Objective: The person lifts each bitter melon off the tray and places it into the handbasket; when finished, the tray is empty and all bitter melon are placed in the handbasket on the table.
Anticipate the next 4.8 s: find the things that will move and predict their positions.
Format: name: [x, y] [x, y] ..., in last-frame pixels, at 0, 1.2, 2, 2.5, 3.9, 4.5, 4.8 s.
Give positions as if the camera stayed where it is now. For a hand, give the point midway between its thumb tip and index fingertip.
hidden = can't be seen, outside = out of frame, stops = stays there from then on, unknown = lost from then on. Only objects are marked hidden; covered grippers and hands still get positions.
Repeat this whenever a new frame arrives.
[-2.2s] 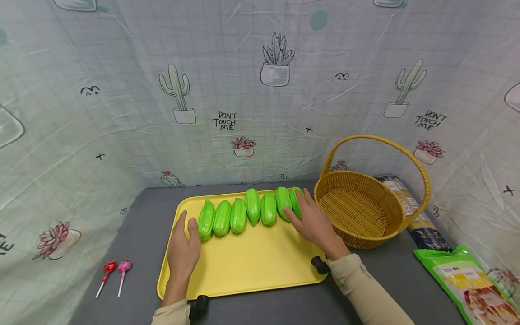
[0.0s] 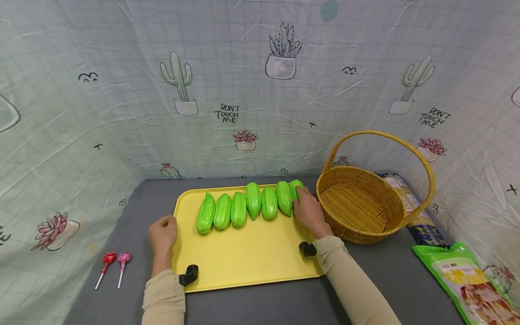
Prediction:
green bitter melon: [297, 193] [298, 184] [318, 179] [333, 182] [357, 191] [363, 195] [366, 196]
right hand: [294, 192] [295, 185] [317, 182] [332, 185] [358, 190] [363, 191] [366, 193]

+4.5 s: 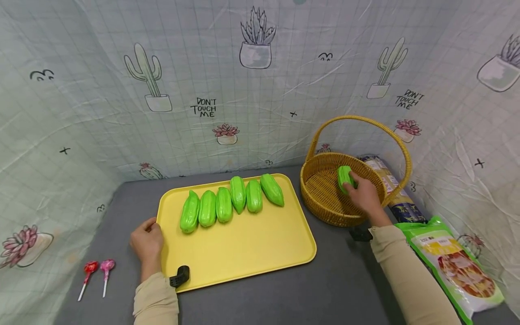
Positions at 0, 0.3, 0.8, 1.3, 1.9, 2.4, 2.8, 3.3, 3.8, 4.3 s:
right hand: [346, 176] [349, 178] [348, 182] [350, 182] [351, 181] [350, 175] [337, 169] [316, 171] [300, 173] [285, 176]

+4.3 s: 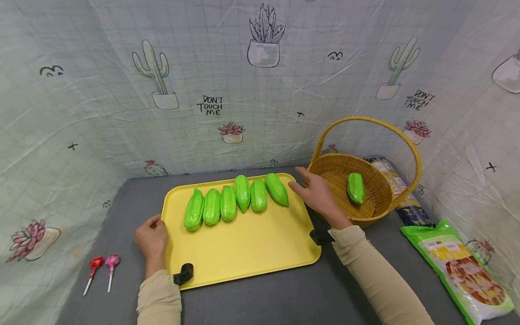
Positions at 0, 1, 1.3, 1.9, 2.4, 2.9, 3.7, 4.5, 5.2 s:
green bitter melon: [277, 190] [277, 189] [276, 189] [275, 188] [275, 188] [275, 186] [280, 180] [292, 176] [306, 175]
right hand: [290, 175] [277, 183] [274, 185] [273, 185] [273, 186] [273, 184] [279, 179] [292, 176] [308, 175]

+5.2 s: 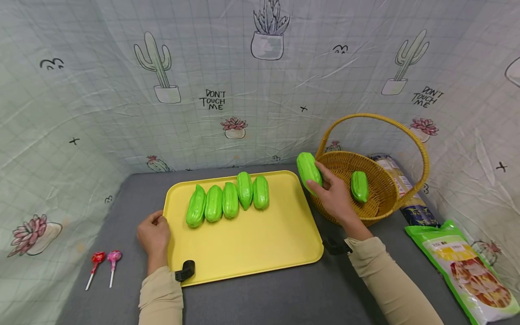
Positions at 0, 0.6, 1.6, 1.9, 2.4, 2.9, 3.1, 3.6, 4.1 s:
green bitter melon: [310, 172] [324, 172] [336, 177] [340, 178] [345, 180] [352, 181] stops
right hand: [311, 172] [325, 172] [337, 171] [341, 172] [345, 174] [352, 175] [352, 176] stops

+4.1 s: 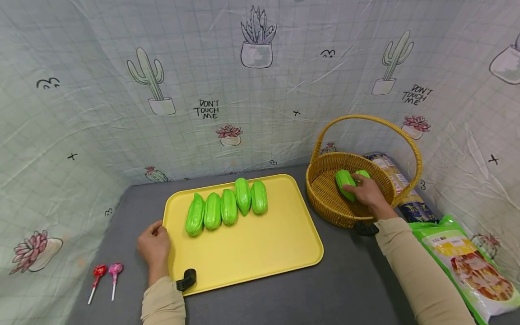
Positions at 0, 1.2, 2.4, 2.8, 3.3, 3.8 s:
right hand: [347, 180] [342, 172] [303, 173] [290, 179] [277, 183] [266, 189]

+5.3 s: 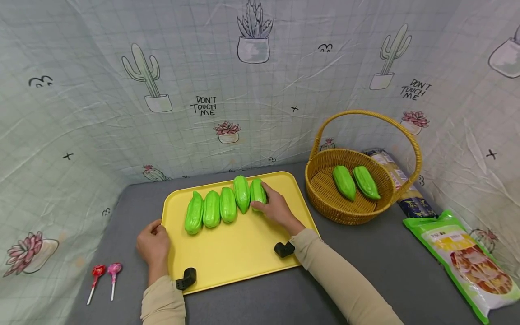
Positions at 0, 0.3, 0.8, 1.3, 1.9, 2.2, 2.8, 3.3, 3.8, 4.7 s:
green bitter melon: [258, 194] [258, 194] [259, 187] [262, 173] [274, 169] [284, 169] [305, 167] [322, 168] [325, 173] [332, 178]
right hand: [255, 191] [256, 192] [256, 184] [260, 173] [273, 169] [284, 168] [306, 165] [322, 165] [326, 170] [330, 174]

